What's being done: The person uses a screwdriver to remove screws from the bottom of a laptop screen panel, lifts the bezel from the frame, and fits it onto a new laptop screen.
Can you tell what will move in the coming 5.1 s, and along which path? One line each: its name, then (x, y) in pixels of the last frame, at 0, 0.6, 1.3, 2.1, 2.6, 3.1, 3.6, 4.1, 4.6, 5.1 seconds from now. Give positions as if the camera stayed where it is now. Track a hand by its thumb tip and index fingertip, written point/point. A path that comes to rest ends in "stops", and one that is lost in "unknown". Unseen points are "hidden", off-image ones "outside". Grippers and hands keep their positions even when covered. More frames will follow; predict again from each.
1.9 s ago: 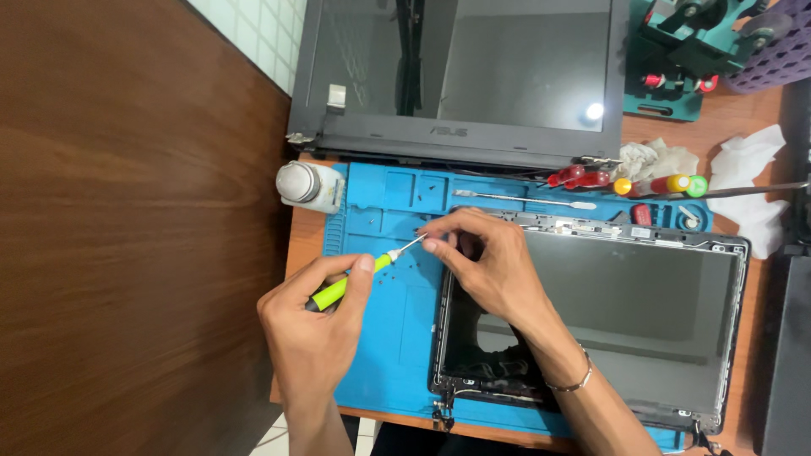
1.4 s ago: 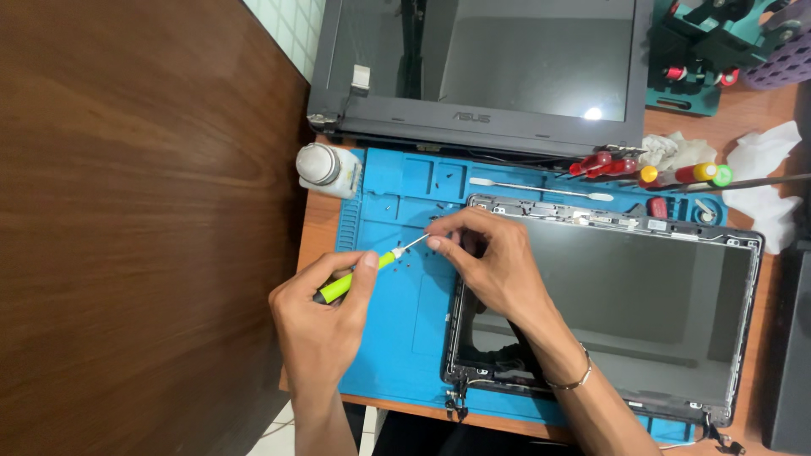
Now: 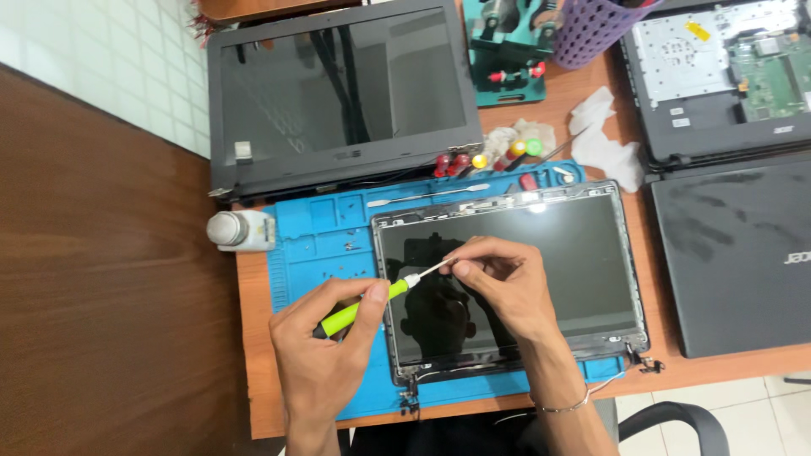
lime green screwdriver: (378, 300) (500, 300) (570, 314) (702, 346) (708, 345) (714, 344) hidden hidden hidden hidden
tiny black screw: (450, 261) (563, 263) (615, 275) hidden hidden hidden hidden hidden hidden hidden
left hand: (382, 286)/(380, 286) (498, 295)/(491, 286) (573, 320)/(570, 300) (702, 353)/(678, 354) (714, 355)/(689, 357) (704, 372)/(722, 354) (694, 366)/(699, 352) (718, 365)/(716, 355) (710, 370)/(715, 349) (706, 359)/(710, 346)
right hand: (455, 267)/(451, 261) (556, 269)/(543, 265) (608, 302)/(596, 271) (694, 392)/(695, 350) (681, 382)/(677, 347) (679, 385)/(679, 359) (682, 382)/(681, 355) (685, 385)/(686, 373) stops

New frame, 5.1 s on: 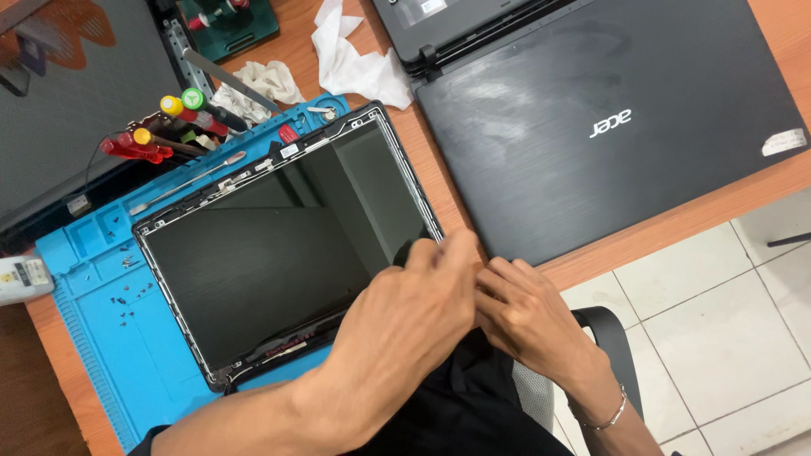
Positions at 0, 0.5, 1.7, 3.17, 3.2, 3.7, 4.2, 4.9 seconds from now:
left hand: (428, 292)/(426, 276) (433, 288)/(424, 284) (447, 301)/(431, 299) (439, 283)/(425, 282) (445, 280)/(432, 276) (435, 298)/(424, 291) (437, 285)/(425, 279) (361, 314)/(362, 305)
right hand: (481, 315)/(479, 307) (481, 314)/(480, 309) (484, 314)/(479, 304) (479, 315)/(482, 308) (479, 314)/(482, 309) (481, 314)/(481, 307) (479, 315)/(478, 306) (467, 314)/(451, 281)

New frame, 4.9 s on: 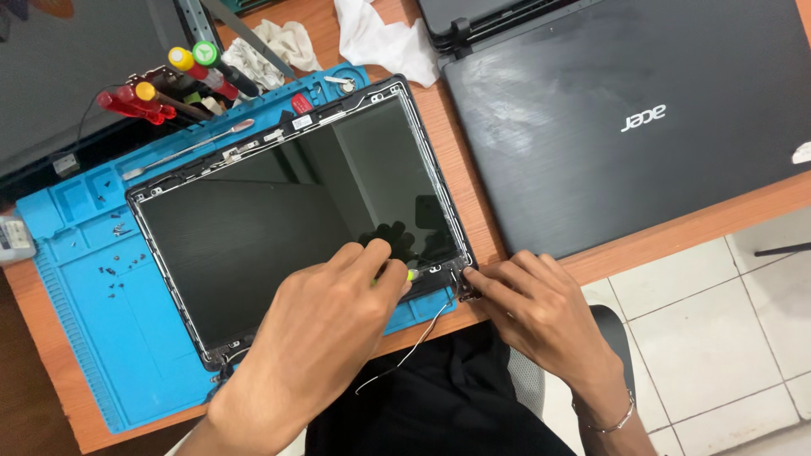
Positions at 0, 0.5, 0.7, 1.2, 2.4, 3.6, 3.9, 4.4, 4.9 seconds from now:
left hand: (376, 298)/(379, 289) (372, 298)/(375, 289) (378, 296)/(381, 286) (387, 294)/(386, 281) (476, 292)/(475, 280) (467, 273)/(467, 263) (486, 262)/(488, 245) (463, 282)/(459, 273) (481, 279)/(478, 264)
right hand: (480, 304)/(467, 269) (470, 305)/(466, 264) (468, 304)/(463, 263) (477, 302)/(473, 273) (492, 316)/(495, 291) (498, 309)/(499, 292) (501, 308)/(502, 277) (497, 306)/(505, 293) (482, 311)/(499, 281)

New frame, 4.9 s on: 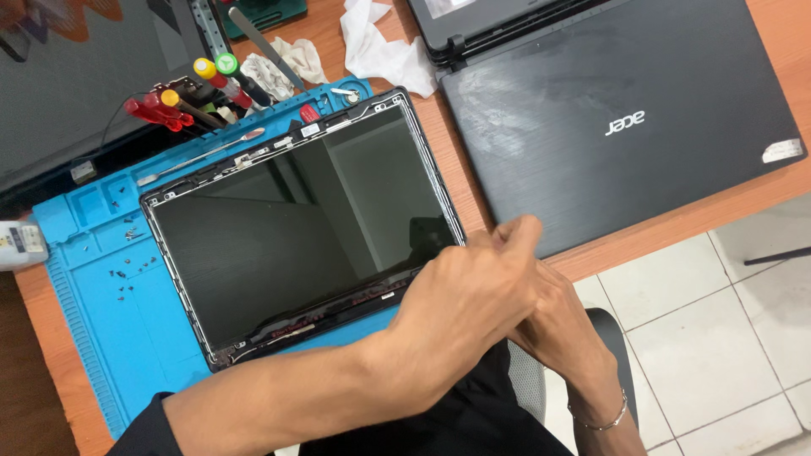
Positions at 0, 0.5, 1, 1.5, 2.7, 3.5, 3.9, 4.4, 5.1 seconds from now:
lime green screwdriver: hidden hidden hidden hidden hidden (145, 361) (113, 390) (126, 386) (112, 364)
tiny black screw: hidden hidden hidden hidden hidden (201, 316) (150, 343) (158, 343) (133, 312)
left hand: (479, 278)/(477, 263) (471, 273)/(466, 263) (461, 267)/(455, 263) (457, 265)/(454, 258) (436, 284)/(439, 267) (133, 365)/(129, 360) (108, 399)/(102, 398) (125, 392)/(114, 390) (115, 373)/(100, 370)
right hand: (480, 314)/(495, 284) (495, 313)/(497, 289) (492, 309)/(494, 300) (494, 311)/(498, 299) (482, 308)/(478, 274) (332, 341)/(317, 314) (243, 368)/(229, 343) (200, 344)/(182, 327) (163, 340)/(133, 308)

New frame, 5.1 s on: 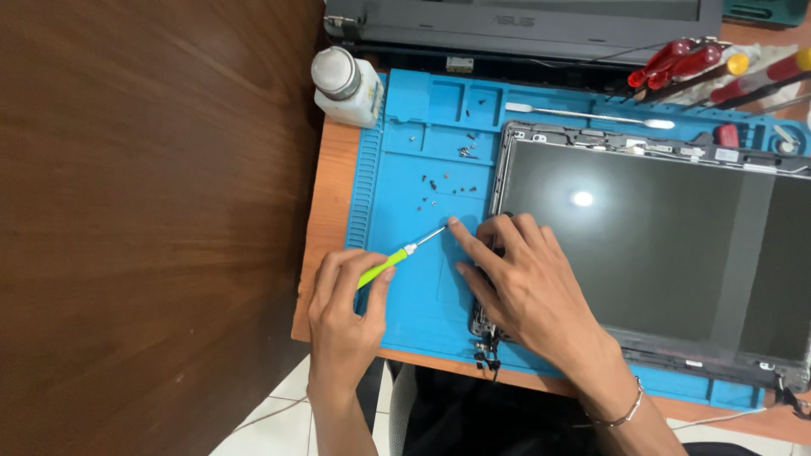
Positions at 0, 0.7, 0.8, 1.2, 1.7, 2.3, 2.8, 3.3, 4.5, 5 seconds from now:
lime green screwdriver: (392, 261) (390, 253) (384, 251) (373, 245) (372, 246) (372, 241) (368, 239) (371, 234) (781, 152) hidden
left hand: (388, 272)/(380, 261) (381, 261)/(372, 249) (376, 255)/(366, 245) (366, 250)/(357, 239) (364, 248)/(359, 238) (365, 247)/(361, 238) (360, 246)/(357, 234) (377, 249)/(370, 232) outside outside
right hand: (465, 273)/(453, 221) (455, 257)/(447, 211) (456, 257)/(449, 212) (461, 257)/(458, 209) (464, 257)/(457, 216) (456, 254)/(420, 202) (454, 255)/(434, 204) (525, 273)/(525, 229) outside outside

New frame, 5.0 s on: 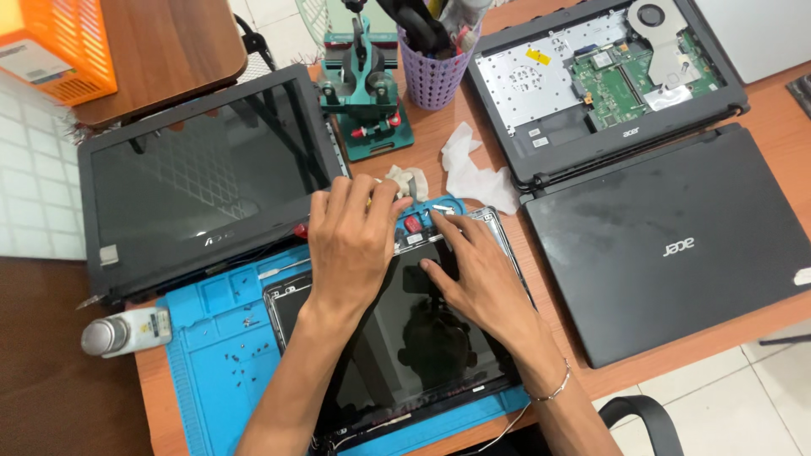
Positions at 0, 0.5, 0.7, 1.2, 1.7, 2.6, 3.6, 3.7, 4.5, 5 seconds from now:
left hand: (409, 200)/(393, 189) (423, 196)/(405, 184) (425, 200)/(407, 185) (427, 199)/(408, 186) (422, 193)/(404, 182) (273, 346)/(266, 336) (282, 370)/(268, 358) (281, 368)/(269, 357) (296, 361)/(291, 367) (362, 320)/(360, 304)
right hand: (425, 266)/(436, 212) (423, 250)/(435, 197) (422, 249)/(435, 195) (423, 249)/(436, 198) (424, 253)/(438, 197) (474, 288)/(486, 235) (510, 285)/(505, 243) (508, 284)/(504, 242) (505, 285)/(504, 245) (515, 276)/(512, 242)

